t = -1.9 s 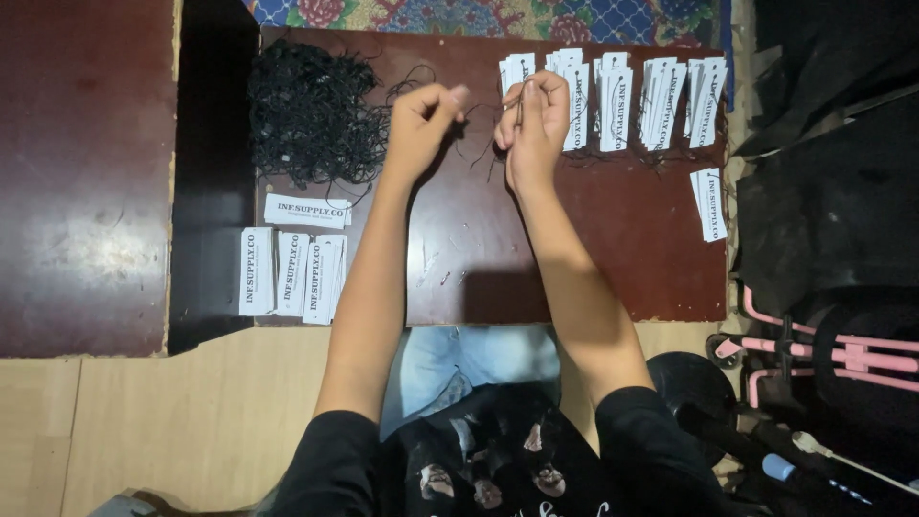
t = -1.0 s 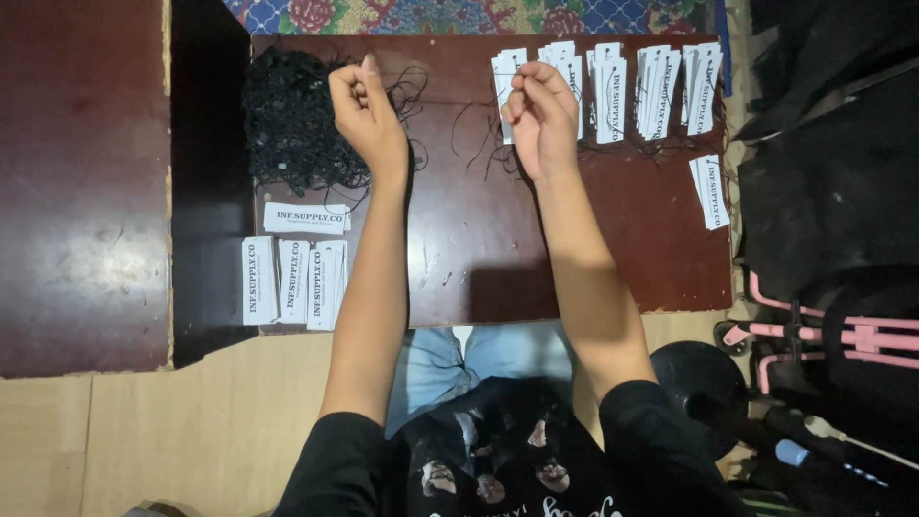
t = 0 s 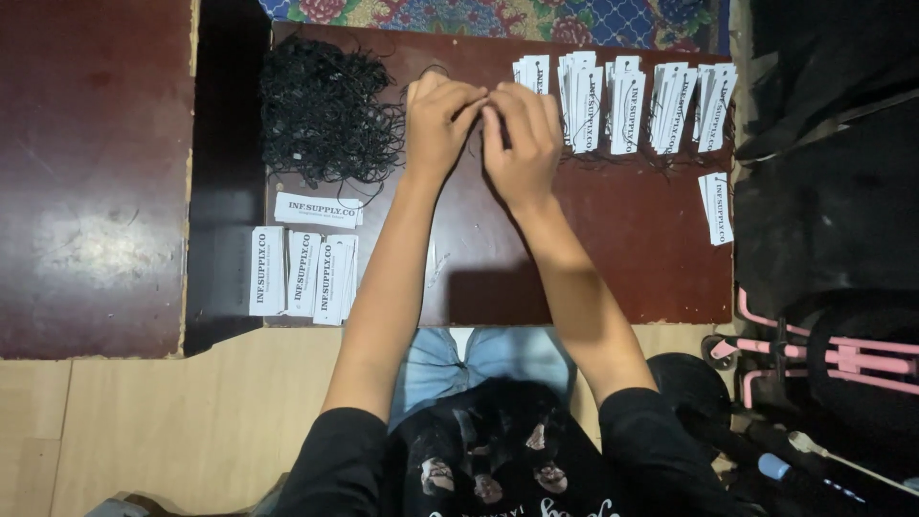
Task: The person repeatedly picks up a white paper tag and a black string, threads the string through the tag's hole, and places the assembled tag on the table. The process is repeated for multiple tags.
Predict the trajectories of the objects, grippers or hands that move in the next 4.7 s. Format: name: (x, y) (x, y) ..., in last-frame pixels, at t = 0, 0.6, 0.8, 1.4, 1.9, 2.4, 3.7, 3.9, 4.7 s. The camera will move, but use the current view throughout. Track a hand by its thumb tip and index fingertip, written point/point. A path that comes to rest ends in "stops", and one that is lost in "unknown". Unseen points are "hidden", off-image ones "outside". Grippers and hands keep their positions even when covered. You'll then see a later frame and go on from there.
white printed paper tag: (316, 210) (302, 210) (317, 209) (490, 96) (502, 99) (481, 101) (489, 146) (487, 127) (453, 98)
thin black string: (484, 101) (470, 99) (470, 97) (475, 95) (473, 95) (460, 96) (491, 109) (484, 97) (435, 68)
left hand: (486, 99)/(484, 99) (476, 89)/(473, 92) (473, 88)/(471, 90) (476, 86)/(475, 90) (469, 84)/(475, 82) (463, 86)/(470, 87) (488, 104)/(491, 121) (475, 92)/(484, 102) (427, 65)/(427, 57)
right hand: (494, 103)/(491, 100) (340, 209)/(350, 227) (345, 219)/(356, 231) (499, 113)/(506, 126) (521, 111)/(506, 86) (504, 120)/(478, 105) (500, 105)/(498, 105) (497, 115)/(494, 119) (458, 141)/(469, 121)

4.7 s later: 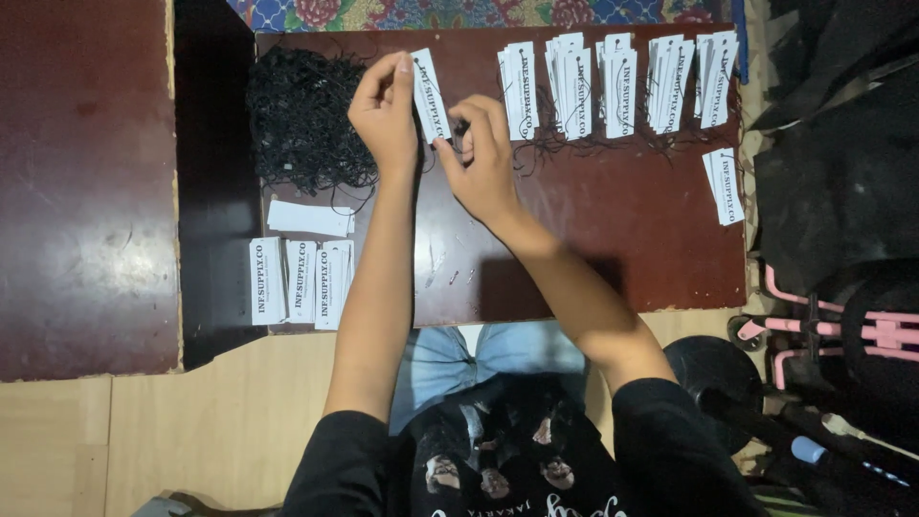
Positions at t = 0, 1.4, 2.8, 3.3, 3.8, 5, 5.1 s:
white printed paper tag: (429, 96) (743, 188) (728, 186) stops
thin black string: (412, 66) (744, 166) hidden hidden hidden hidden hidden
thin black string: hidden hidden hidden (431, 111) (420, 124) (455, 117) (455, 116)
small bunch of black strings: (398, 98) (429, 98) (410, 86) (419, 92) (412, 92) (401, 89) (399, 90)
left hand: (403, 64)/(404, 55) (410, 68)/(429, 81) (401, 70)/(419, 122) (424, 79)/(434, 81) (409, 64)/(421, 70) (462, 103)/(446, 112) (462, 102)/(447, 112)
right hand: (441, 139)/(450, 117) (741, 216)/(752, 199) (441, 119)/(440, 121) (443, 137)/(437, 142) (439, 203)/(448, 197) (342, 220)/(340, 222) (334, 226)/(349, 236)

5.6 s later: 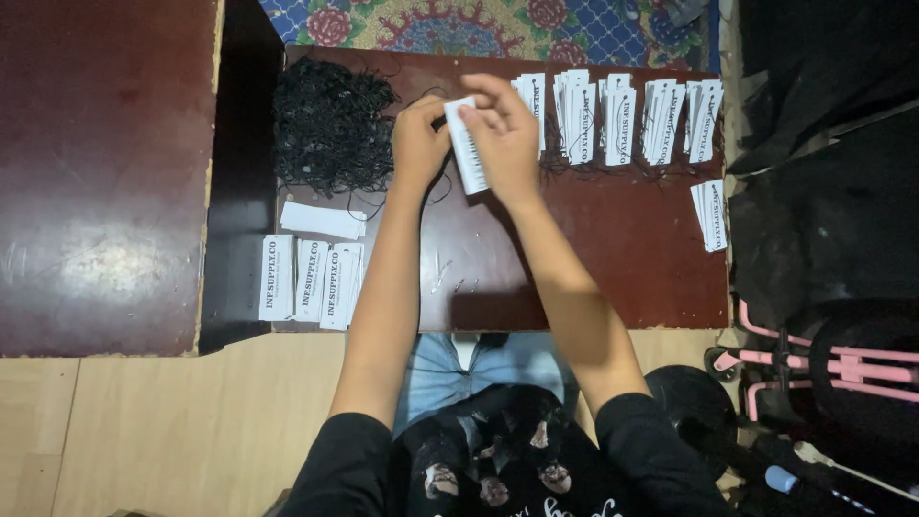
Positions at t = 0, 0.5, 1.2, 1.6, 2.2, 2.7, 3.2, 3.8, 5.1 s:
white printed paper tag: (468, 145) (489, 146) (492, 148) (454, 120) (438, 101) (428, 102) (454, 111) (440, 105) (472, 106)
thin black string: (444, 126) (468, 125) (478, 118) (445, 95) (409, 79) (396, 78) (436, 86) (414, 80) (467, 99)
small bunch of black strings: (422, 103) (427, 100) (432, 100) (421, 104) (416, 126) (415, 129) (415, 115) (418, 118) hidden
left hand: (459, 117)/(464, 113) (478, 119)/(482, 119) (477, 120)/(494, 120) (437, 90)/(443, 90) (401, 78)/(411, 79) (388, 76)/(403, 90) (432, 84)/(439, 86) (407, 79)/(415, 78) (464, 102)/(464, 98)
right hand: (462, 111)/(464, 81) (484, 115)/(486, 101) (493, 115)/(489, 111) (490, 133)/(483, 138) (446, 142)/(454, 115) (450, 141)/(447, 132) (441, 141)/(451, 117) (439, 148)/(435, 123) (468, 136)/(464, 123)

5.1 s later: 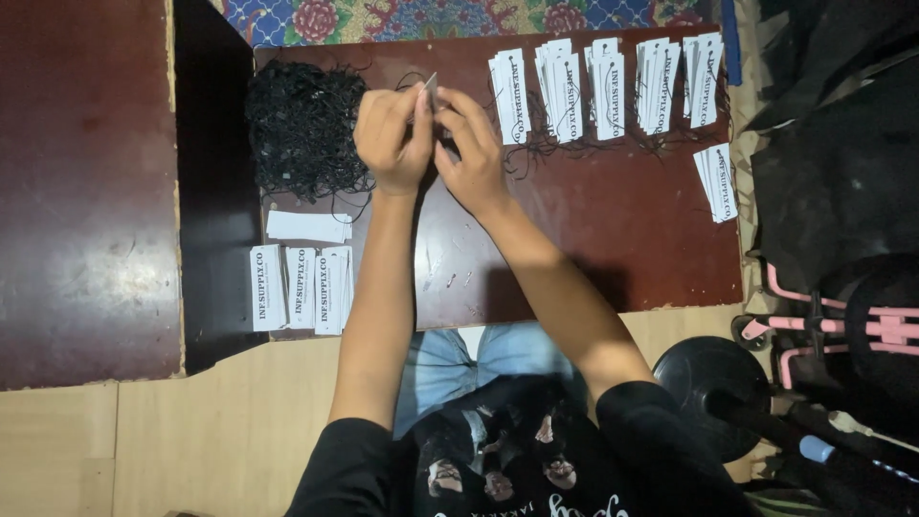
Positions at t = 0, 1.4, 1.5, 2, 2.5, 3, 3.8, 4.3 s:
white printed paper tag: (432, 98) (434, 100) (438, 100) (413, 102) (397, 94) (398, 93) (740, 104) (746, 184)
thin black string: (427, 90) (415, 84) (424, 88) (388, 79) (364, 79) (376, 81) (736, 69) (739, 166)
small bunch of black strings: hidden hidden hidden (380, 119) (394, 130) (400, 129) (405, 106) (412, 105)
left hand: (424, 93)/(423, 89) (415, 88)/(418, 79) (422, 92)/(423, 84) (382, 82)/(387, 74) (358, 84)/(361, 72) (355, 83)/(363, 76) (362, 77)/(386, 76) (380, 76)/(401, 80)
right hand: (440, 127)/(433, 114) (449, 124)/(441, 126) (455, 122)/(445, 125) (451, 133)/(445, 136) (443, 128)/(422, 117) (416, 131)/(420, 116) (729, 169)/(741, 160) (748, 223)/(753, 214)

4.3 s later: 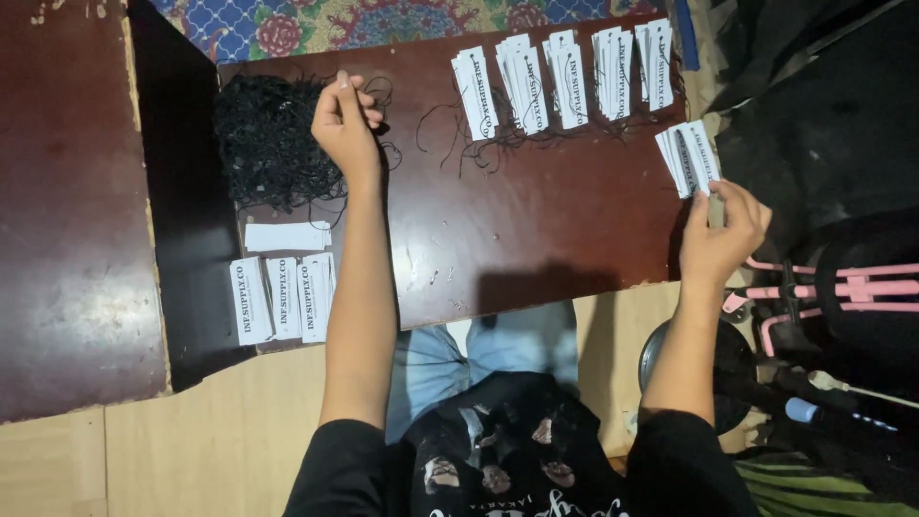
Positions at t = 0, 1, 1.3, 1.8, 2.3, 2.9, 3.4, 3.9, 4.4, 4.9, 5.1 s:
white printed paper tag: (701, 158) (681, 147) (676, 146) (681, 143) (672, 162) stops
thin black string: hidden hidden hidden hidden hidden hidden (386, 110) (400, 129) (387, 134) (397, 143) (393, 143)
small bunch of black strings: (375, 106) (375, 104) (375, 104) (373, 104) (366, 105) (357, 110) (352, 106) (362, 111) (366, 104) (365, 100) (362, 97)
left hand: (341, 80)/(362, 83) (337, 79)/(361, 81) (338, 79)/(360, 82) (338, 78)/(360, 81) (322, 90)/(345, 87) (297, 101)/(339, 97) (370, 87)/(407, 96) (282, 97)/(308, 106) (339, 90)/(364, 95) (403, 99)/(399, 123) (397, 92)/(399, 119)
right hand: (706, 195)/(709, 186) (667, 149)/(681, 131) (669, 146)/(687, 122) (664, 141)/(690, 117) (617, 124)/(628, 108) (393, 150)/(401, 155) (397, 110)/(391, 111) (423, 120)/(415, 120) (397, 133)/(393, 119) (310, 225)/(317, 243) (326, 229)/(320, 240)

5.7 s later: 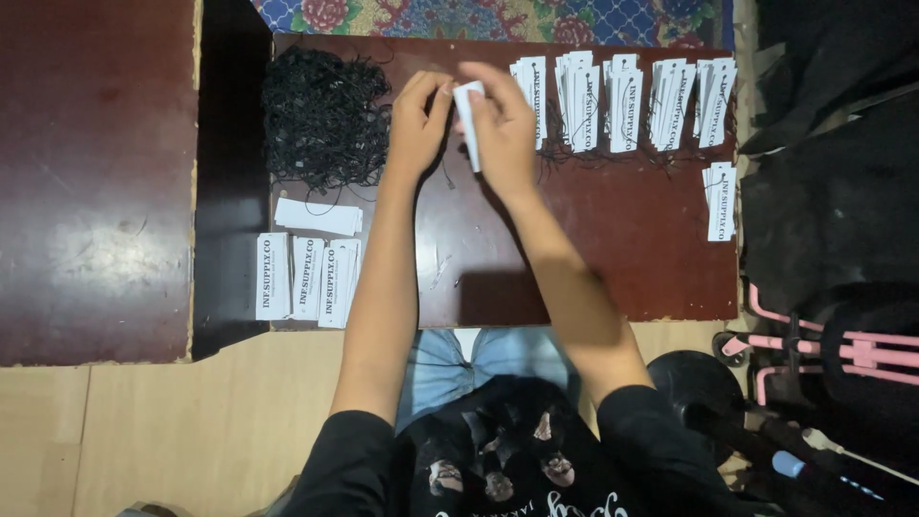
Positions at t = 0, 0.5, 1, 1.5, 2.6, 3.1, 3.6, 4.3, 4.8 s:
white printed paper tag: (470, 125) (492, 115) (492, 119) (484, 136) (450, 97) (435, 94) (454, 98) (737, 185) (732, 205)
thin black string: (447, 138) (455, 137) (463, 137) (475, 110) (422, 76) (409, 76) (426, 80) (737, 145) (730, 182)
small bunch of black strings: (416, 93) (424, 86) (428, 87) (427, 88) (420, 112) (417, 117) (420, 111) (426, 95) (434, 100)
left hand: (447, 85)/(457, 93) (478, 103)/(485, 104) (479, 103)/(488, 102) (478, 100)/(486, 113) (416, 69)/(421, 69) (398, 70)/(404, 67) (420, 71)/(425, 72) (399, 63)/(420, 70) (409, 68)/(430, 80)
right hand: (472, 93)/(463, 66) (491, 107)/(483, 91) (488, 111)/(482, 92) (492, 103)/(487, 105) (461, 129)/(468, 122) (448, 129)/(453, 117) (473, 134)/(477, 120) (725, 223)/(730, 220) (728, 238)/(734, 227)

